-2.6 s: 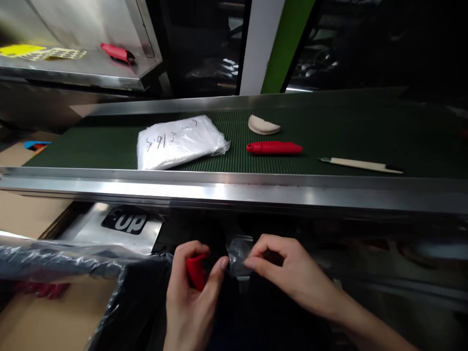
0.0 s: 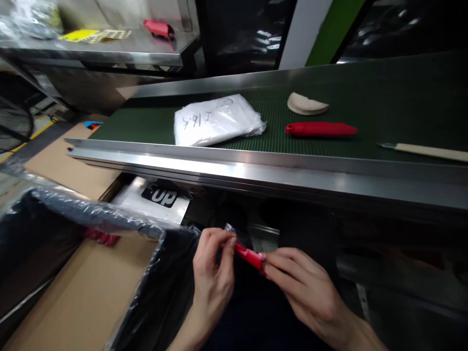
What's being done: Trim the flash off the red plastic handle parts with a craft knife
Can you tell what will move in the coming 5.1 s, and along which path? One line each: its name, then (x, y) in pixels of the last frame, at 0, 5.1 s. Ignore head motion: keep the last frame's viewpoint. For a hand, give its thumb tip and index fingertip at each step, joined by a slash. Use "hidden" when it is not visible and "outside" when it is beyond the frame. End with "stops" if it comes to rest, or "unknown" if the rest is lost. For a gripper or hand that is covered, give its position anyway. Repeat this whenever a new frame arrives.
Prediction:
left hand: (232, 243)/(237, 242) (259, 212)/(255, 219)

